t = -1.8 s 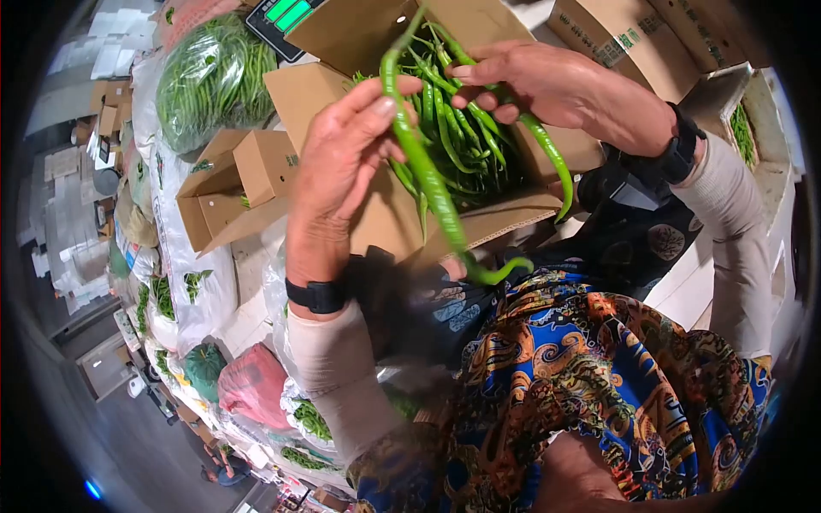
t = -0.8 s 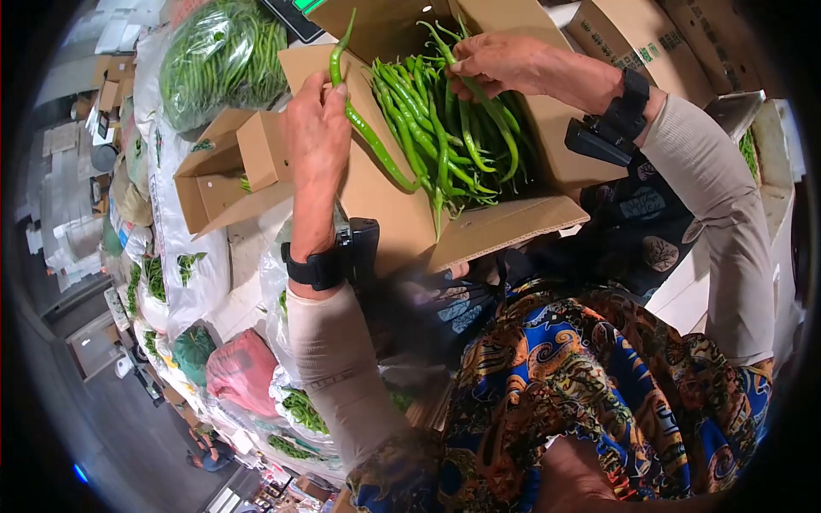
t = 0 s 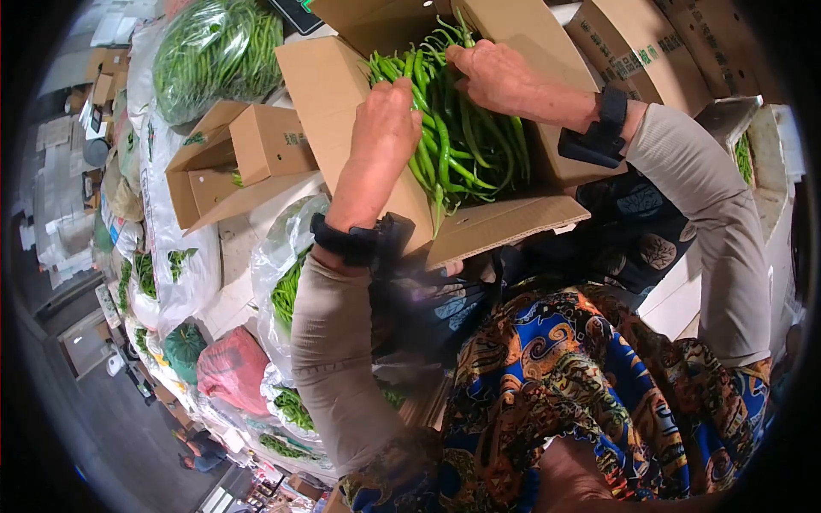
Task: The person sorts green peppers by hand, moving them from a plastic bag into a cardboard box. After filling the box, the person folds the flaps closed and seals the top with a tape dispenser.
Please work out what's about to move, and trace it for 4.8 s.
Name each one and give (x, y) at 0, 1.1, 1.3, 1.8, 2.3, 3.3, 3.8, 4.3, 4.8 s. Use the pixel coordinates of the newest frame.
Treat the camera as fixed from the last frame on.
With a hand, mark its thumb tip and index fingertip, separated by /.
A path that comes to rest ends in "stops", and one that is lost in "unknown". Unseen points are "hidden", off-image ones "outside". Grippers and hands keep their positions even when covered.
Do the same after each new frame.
clear plastic bag of green peppers: (289, 280) (321, 306) (308, 325) (339, 300) (334, 307) (315, 313) stops
bunch of green peppers: hidden hidden hidden hidden hidden hidden (339, 326) (338, 321) (312, 324)
left hand: (413, 110)/(401, 85) (416, 324)/(409, 309) (339, 326)/(321, 321) (359, 366)/(356, 366) (329, 354)/(331, 354) (342, 331)/(319, 331) (340, 331)/(325, 331) (340, 328)/(320, 324) (322, 343)/(298, 336)
right hand: (462, 83)/(462, 62) (431, 96)/(438, 84) (436, 88)/(440, 77) (436, 92)/(442, 81) (439, 88)/(447, 78) (443, 96)/(449, 88) (440, 100)/(446, 93) (438, 110)/(440, 101) (441, 119)/(441, 111)

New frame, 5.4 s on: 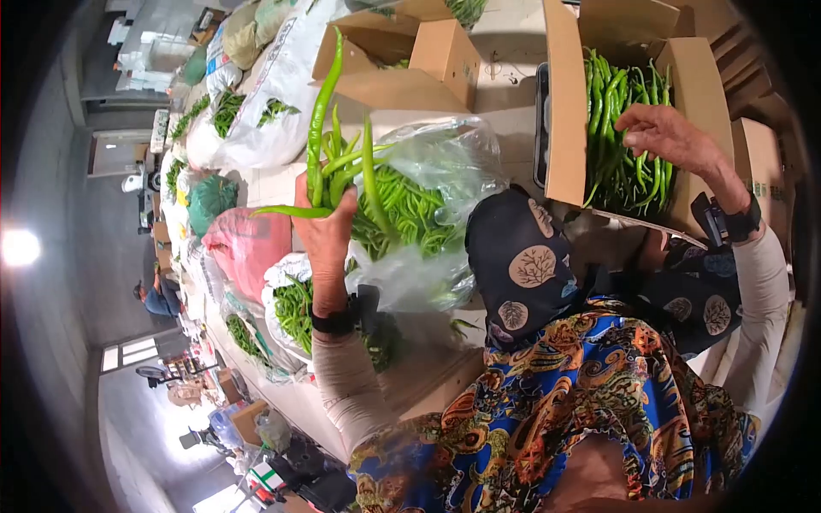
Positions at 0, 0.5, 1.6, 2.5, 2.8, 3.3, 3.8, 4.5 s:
bunch of green peppers: (331, 173) (440, 39) (578, 57) (680, 124) (721, 142) (741, 162) (725, 132) (724, 154)
left hand: (348, 190)/(327, 170) (485, 71)/(454, 15) (605, 72)/(588, 34) (690, 122)/(684, 91) (733, 149)/(730, 118) (628, 64)/(627, 65) (710, 63)/(708, 78) (624, 109)/(604, 79)
right hand: (630, 138)/(624, 133) (633, 116)/(612, 79) (653, 92)/(656, 105) (687, 86)/(665, 73) (729, 103)/(711, 92) (749, 121)/(731, 106) (722, 127)/(701, 99) (733, 85)/(720, 87)

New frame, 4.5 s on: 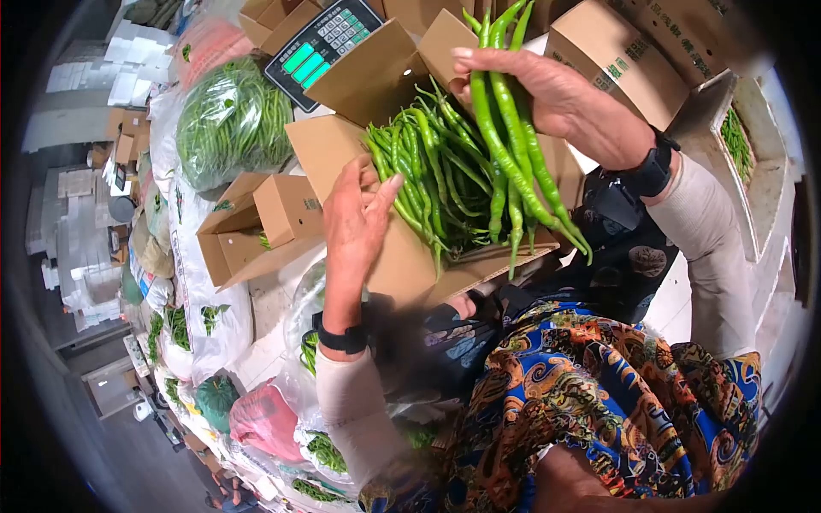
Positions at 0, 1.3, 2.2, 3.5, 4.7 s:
bunch of green peppers: (511, 135) (486, 148) (507, 126) (496, 116) (533, 116)
left hand: (398, 183)/(373, 164) (456, 166)/(445, 165) (453, 199)/(432, 202) (503, 137)/(483, 133) (401, 195)/(405, 188)
right hand: (463, 52)/(459, 65) (447, 124)/(440, 104) (464, 93)/(462, 93) (468, 86)/(454, 73) (495, 67)/(484, 68)

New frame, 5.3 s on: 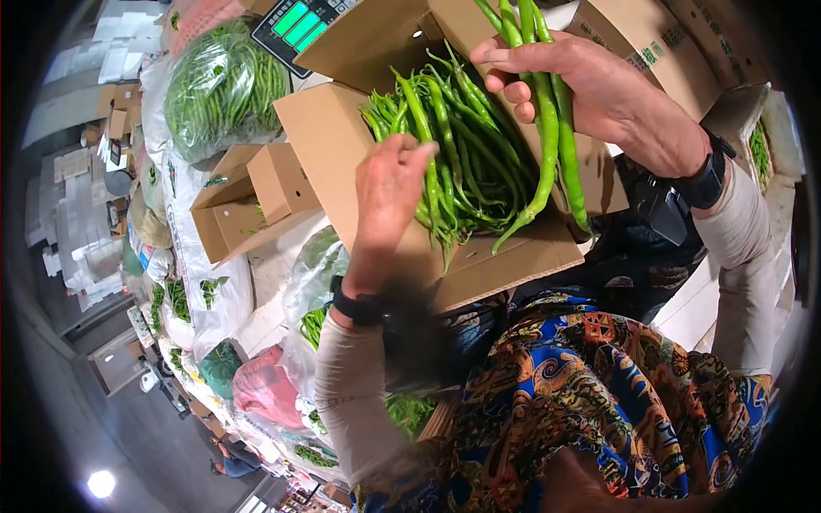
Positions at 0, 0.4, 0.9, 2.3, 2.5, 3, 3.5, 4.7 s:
bunch of green peppers: (546, 109) (549, 110) (540, 112) (538, 100) (537, 92) (510, 113) hidden hidden
long green pepper: hidden hidden hidden (559, 130) (559, 126) (537, 140) (545, 132) (476, 118)
left hand: (431, 158)/(411, 151) (398, 153)/(385, 144) (399, 150)/(381, 145) (413, 177)/(411, 186) (415, 178)/(411, 189) (513, 177)/(502, 172) (419, 168)/(424, 169) (495, 152)/(495, 146)
right hand: (492, 53)/(471, 62) (496, 53)/(478, 59) (485, 52)/(479, 68) (493, 37)/(450, 44) (500, 34)/(470, 42) (469, 66)/(438, 72) (471, 50)/(457, 64) (441, 100)/(449, 102)

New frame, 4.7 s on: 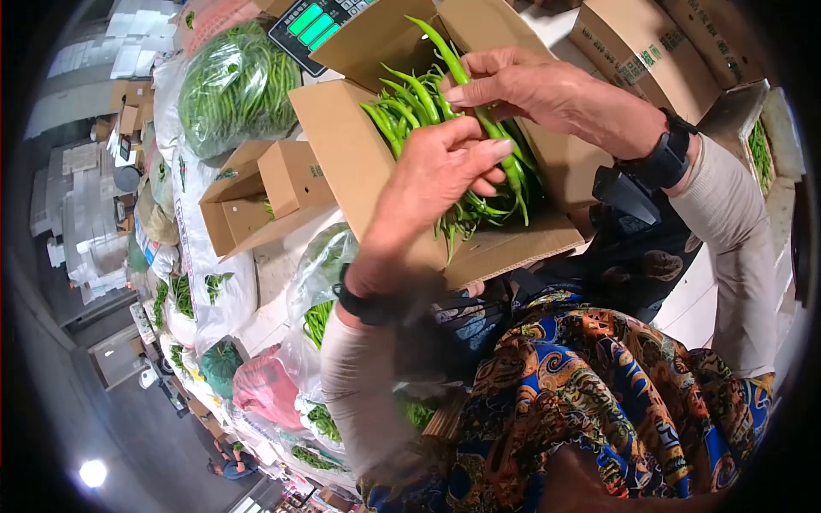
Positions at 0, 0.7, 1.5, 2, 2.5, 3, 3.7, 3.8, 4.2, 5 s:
clear plastic bag of green peppers: (321, 295) (321, 295) (321, 295) (321, 295) (321, 295) (333, 367) (336, 364) (327, 375) (338, 359) (346, 349)
long green pepper: (480, 109) (498, 106) (478, 95) hidden hidden hidden hidden hidden hidden hidden
left hand: (497, 140)/(498, 137) (397, 145)/(399, 139) (287, 173)/(281, 178) (251, 190)/(259, 182) (369, 336)/(343, 321) (448, 370)/(444, 365) (406, 371)/(400, 367) (395, 379)/(392, 378) (403, 363)/(404, 362) (415, 346)/(396, 338)
right hand: (447, 92)/(455, 96) (472, 93)/(471, 82) (483, 90)/(482, 73) (501, 115)/(475, 95) (466, 138)/(447, 120) (468, 132)/(454, 117) (483, 138)/(466, 124) (481, 139)/(463, 126) (476, 143)/(460, 129) (470, 154)/(454, 140)

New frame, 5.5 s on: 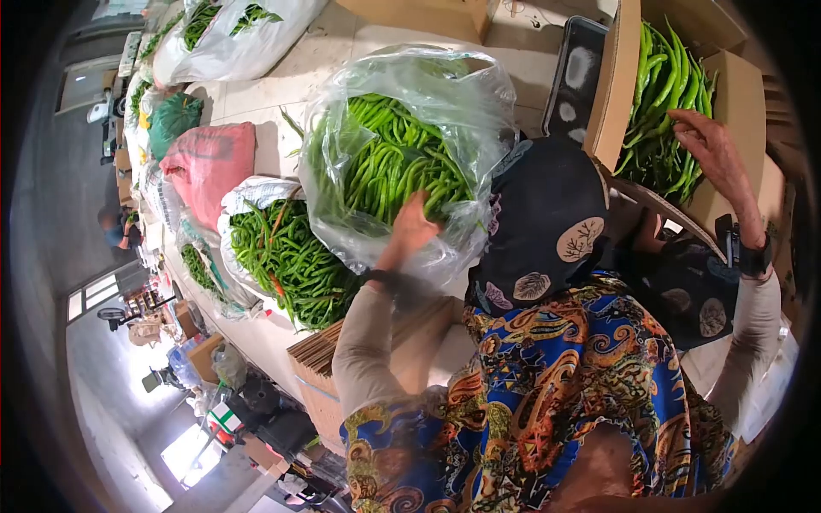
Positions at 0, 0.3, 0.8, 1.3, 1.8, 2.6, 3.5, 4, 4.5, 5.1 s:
bunch of green peppers: (430, 199) (412, 192) (398, 208) (305, 194) (314, 30) (786, 179) (784, 179) (782, 182) stops
curved green pepper: hidden hidden hidden hidden hidden hidden (764, 185) (750, 71) (649, 34) (654, 48)
left hand: (437, 221)/(426, 188) (415, 210)/(403, 190) (402, 228)/(393, 201) (325, 203)/(320, 189) (296, 21)/outside unknown
right hand: (683, 134)/(675, 113) (686, 134)/(677, 113) (688, 140)/(679, 116) (685, 139)/(677, 116) (713, 124)/(693, 107) (786, 189)/(775, 156) (783, 177)/(770, 148) (776, 174)/(769, 152) (780, 179)/(771, 150) (783, 181)/(773, 152)

